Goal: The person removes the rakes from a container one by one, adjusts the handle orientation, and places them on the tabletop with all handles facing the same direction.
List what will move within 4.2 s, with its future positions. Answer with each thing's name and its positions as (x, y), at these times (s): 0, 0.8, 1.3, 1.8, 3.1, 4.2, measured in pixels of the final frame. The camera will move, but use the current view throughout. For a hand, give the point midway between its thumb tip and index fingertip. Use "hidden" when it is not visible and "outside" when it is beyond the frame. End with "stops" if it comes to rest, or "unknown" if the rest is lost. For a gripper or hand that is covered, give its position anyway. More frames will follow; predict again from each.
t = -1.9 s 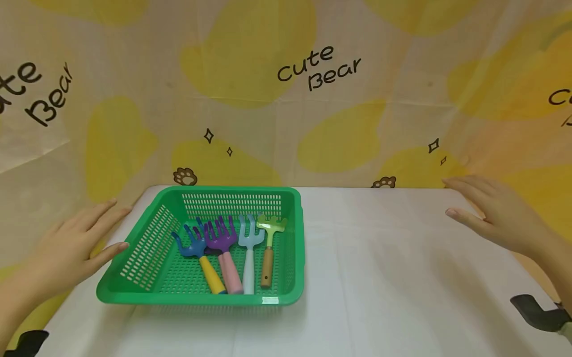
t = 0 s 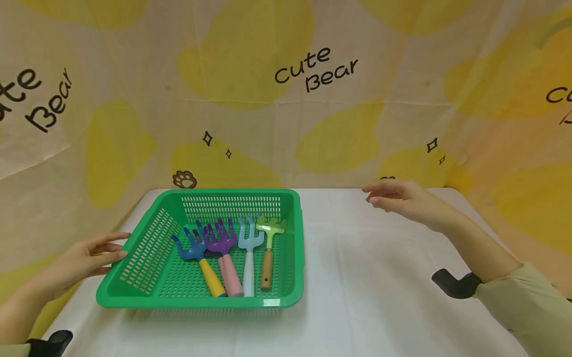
right hand: (364, 198) (337, 197) (317, 198) (300, 205) (262, 219) (259, 242)

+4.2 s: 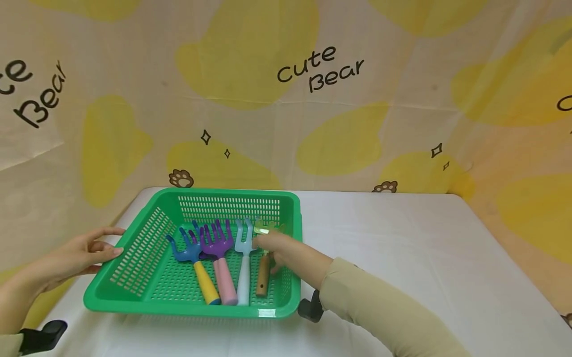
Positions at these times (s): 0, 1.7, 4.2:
light green rake with wooden handle: (265, 257) (257, 256) (259, 243)

